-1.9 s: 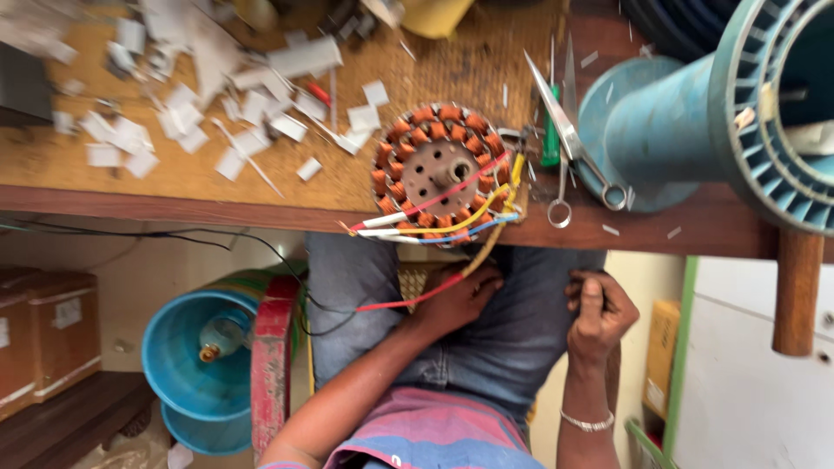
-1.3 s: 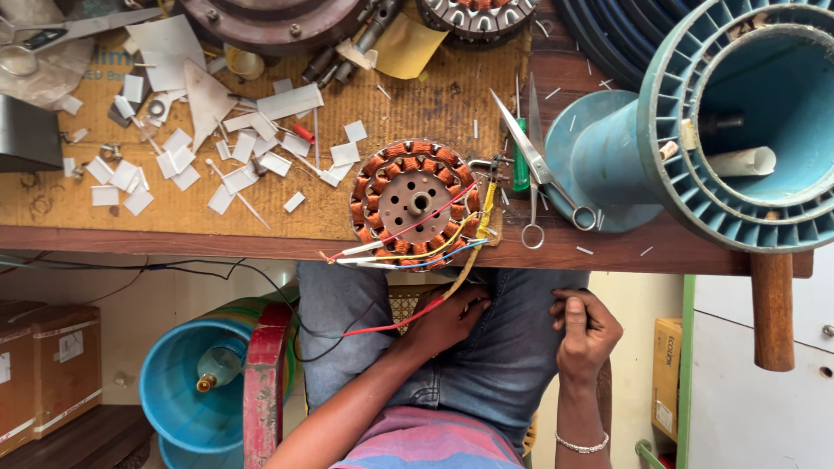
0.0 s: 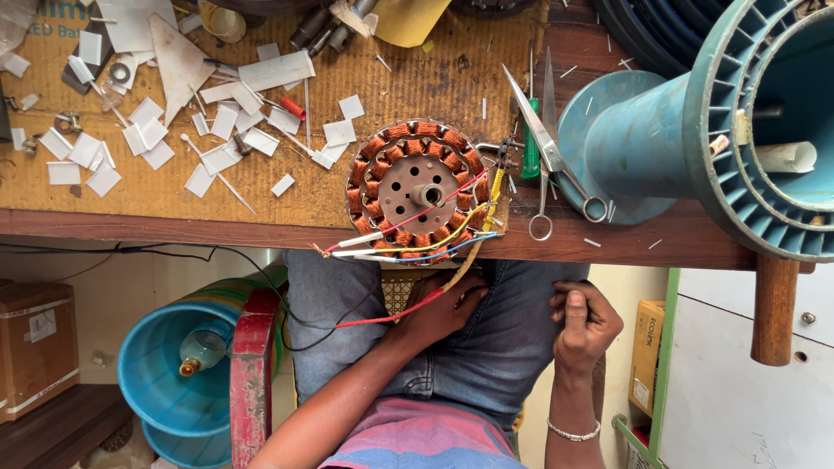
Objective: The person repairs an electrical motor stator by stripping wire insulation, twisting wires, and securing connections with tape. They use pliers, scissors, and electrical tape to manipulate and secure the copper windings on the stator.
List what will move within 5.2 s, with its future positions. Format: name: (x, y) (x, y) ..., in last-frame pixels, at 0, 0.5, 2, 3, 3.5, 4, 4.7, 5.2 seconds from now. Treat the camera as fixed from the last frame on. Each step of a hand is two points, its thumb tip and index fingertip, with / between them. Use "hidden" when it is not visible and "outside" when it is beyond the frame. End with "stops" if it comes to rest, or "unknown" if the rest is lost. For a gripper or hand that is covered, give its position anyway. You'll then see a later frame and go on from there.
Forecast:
copper-wound stator with coloured lead wires: (417, 193) (417, 193) (408, 182) (415, 173) stops
left hand: (483, 293)/(483, 284) (484, 293)/(485, 284) (424, 270)/(434, 242) (468, 254)/(470, 246) (480, 251)/(482, 239) (473, 252)/(473, 236) (478, 245)/(471, 242) (474, 255)/(482, 234)
right hand: (573, 288)/(558, 287) (574, 287)/(561, 286) (526, 211)/(533, 205) (484, 239)/(503, 229) (481, 245)/(503, 232) (484, 245)/(506, 233) (476, 247)/(498, 232) (468, 247)/(492, 230)

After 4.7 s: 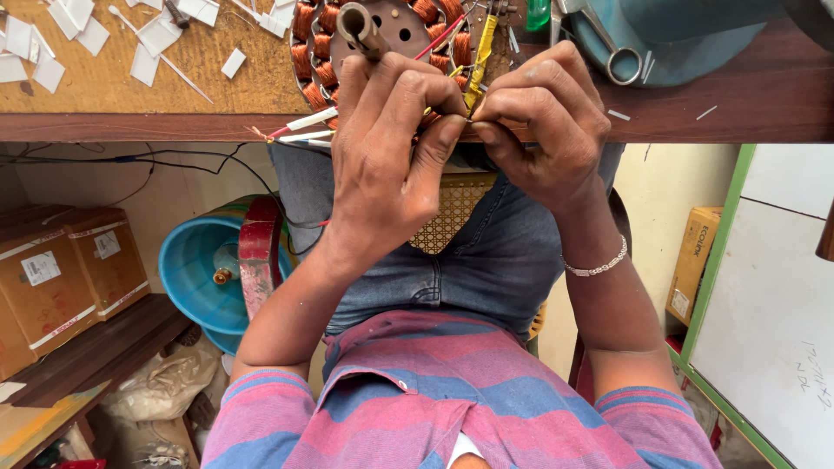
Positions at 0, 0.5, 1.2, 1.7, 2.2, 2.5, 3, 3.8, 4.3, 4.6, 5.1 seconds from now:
copper-wound stator with coloured lead wires: (380, 42) (388, 38) (385, 48) (389, 44) (395, 39) (400, 42) (399, 38) (400, 37) (404, 38) (404, 42) (403, 49)
left hand: (458, 119)/(446, 113) (450, 131)/(454, 95) (458, 129)/(456, 110) (459, 120)/(452, 105) (448, 113)/(446, 88) (452, 114)/(450, 94) (447, 119)/(446, 93) (441, 128)/(447, 93) (443, 131)/(444, 105) (444, 135)/(447, 108) (448, 142)/(454, 105)
right hand: (459, 126)/(488, 105) (453, 129)/(479, 101) (457, 127)/(483, 110) (455, 127)/(480, 87) (463, 113)/(466, 85) (466, 121)/(471, 91) (467, 115)/(473, 93) (463, 117)/(473, 95) (461, 122)/(471, 100) (465, 130)/(472, 106) (463, 135)/(481, 110)

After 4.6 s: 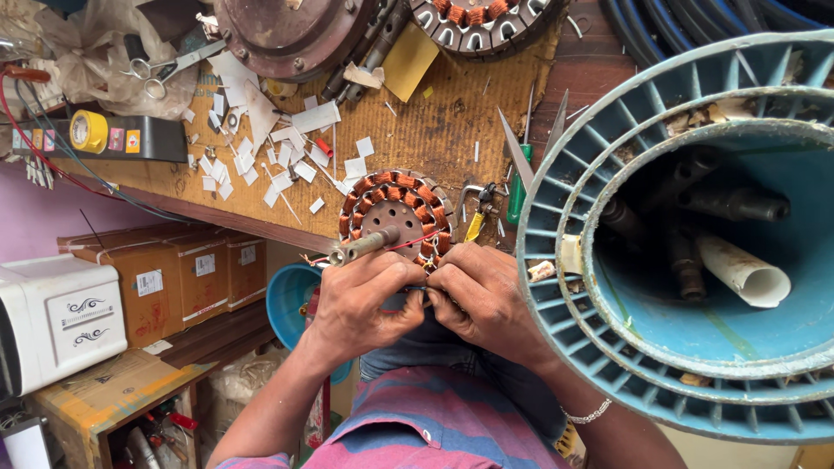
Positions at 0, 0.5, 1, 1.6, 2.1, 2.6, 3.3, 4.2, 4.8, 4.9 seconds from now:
left hand: (418, 291)/(419, 277) (422, 296)/(425, 276) (415, 290)/(418, 269) (419, 300)/(414, 287) (419, 299)/(413, 284) (410, 288)/(406, 278) (416, 301)/(411, 289) (406, 303)/(415, 286) (409, 288)/(402, 283) (409, 290)/(402, 287)
right hand: (425, 299)/(435, 282) (426, 300)/(442, 285) (436, 293)/(439, 282) (436, 294)/(437, 287) (436, 293)/(437, 286) (434, 293)/(436, 286) (429, 301)/(441, 292) (434, 294)/(436, 286) (464, 302)/(474, 293) (492, 300)/(506, 288)

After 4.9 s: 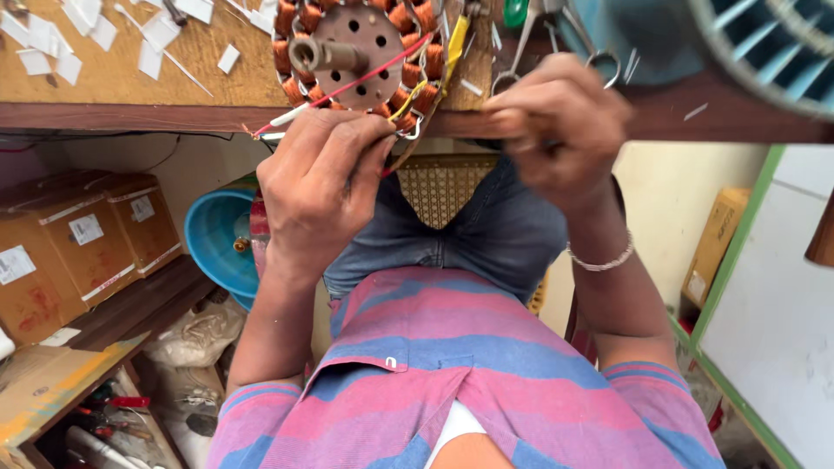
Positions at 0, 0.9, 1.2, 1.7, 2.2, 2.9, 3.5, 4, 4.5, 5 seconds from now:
large steel scissors: (554, 13) (555, 46) (566, 58) (481, 223) (444, 245) (429, 229) (415, 211) (409, 200) (411, 202) (589, 135)
copper-wound stator with coloured lead wires: (358, 55) (354, 68) (362, 59) (373, 83) (368, 74) (369, 68) (370, 56) (369, 46) (368, 58) (363, 82)
left hand: (386, 134)/(381, 124) (393, 159)/(383, 147) (399, 147)/(390, 137) (385, 127)/(381, 120) (389, 127)/(388, 117) (389, 137)/(387, 118) (375, 131)/(368, 123) (376, 138)/(368, 128) (374, 142)/(362, 127) (382, 162)/(364, 142)
right hand: (497, 111)/(505, 102) (551, 140)/(604, 79) (543, 156)/(604, 79) (480, 323)/(436, 257) (481, 325)/(414, 282) (472, 304)/(405, 272) (450, 296)/(394, 256) (435, 285)/(390, 249) (419, 278)/(406, 252) (546, 208)/(594, 153)

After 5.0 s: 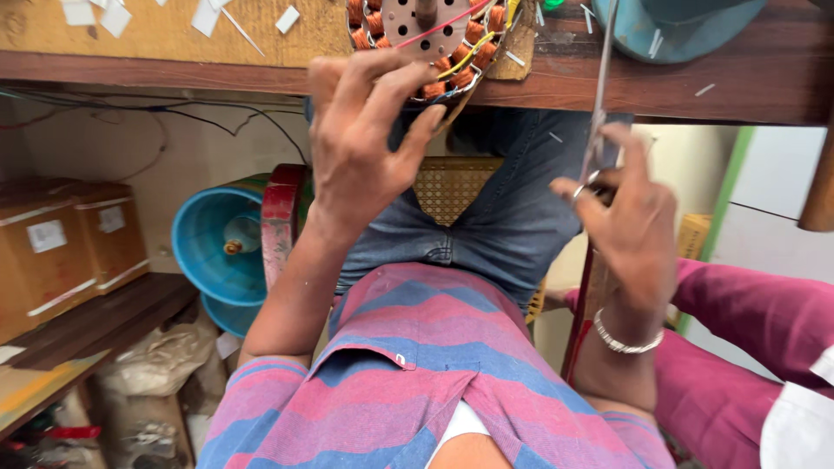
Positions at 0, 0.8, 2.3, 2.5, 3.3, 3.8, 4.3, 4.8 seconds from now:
large steel scissors: (598, 117) (573, 151) (500, 219) (499, 225) (496, 206) (496, 198) (483, 209) (487, 204)
copper-wound stator with coloured lead wires: (427, 26) (432, 33) (443, 7) (441, 6) (449, 16) stops
left hand: (429, 111)/(422, 81) (441, 76)/(433, 71) (445, 104)/(454, 88) (448, 106)/(451, 91) (438, 103)/(443, 86) (433, 103)/(438, 86) (426, 98)/(430, 88) (423, 101)/(429, 90)
right hand: (558, 186)/(603, 133) (523, 215)/(548, 158) (537, 296)/(448, 264) (539, 299)/(450, 273) (529, 284)/(442, 268) (521, 278)/(439, 260) (488, 293)/(434, 268) (482, 285)/(441, 268)

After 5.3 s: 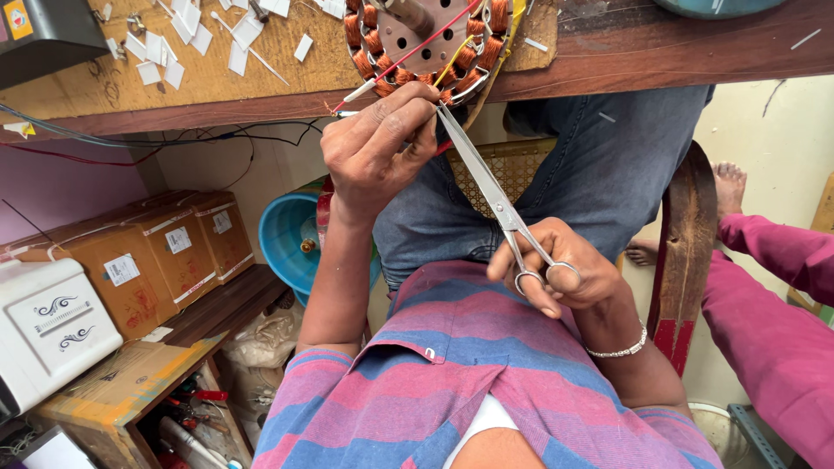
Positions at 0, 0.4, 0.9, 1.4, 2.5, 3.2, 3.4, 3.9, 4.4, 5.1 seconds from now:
large steel scissors: (507, 215) (503, 244) (395, 208) (143, 351) outside (58, 69) stops
copper-wound stator with coloured lead wires: (425, 29) (401, 16) (401, 16) (401, 16) (401, 16) (401, 16) (401, 16) (401, 16) (400, 22) (391, 16)
left hand: (432, 107)/(426, 102) (409, 108)/(401, 109) (440, 206)/(449, 184) (203, 337)/(260, 290) outside (660, 186)/(668, 155) (679, 350)/(699, 245) (350, 182)/(340, 168) (416, 93)/(406, 69) (462, 114)/(442, 87)
right hand: (569, 274)/(499, 274) (523, 322)/(507, 307) (471, 259)/(477, 229) (401, 297)/(372, 265) (596, 160)/(587, 142) (628, 161)/(619, 148) (670, 152)/(658, 138) (704, 148)/(677, 142) (599, 41)/(587, 31) (482, 20)/outside

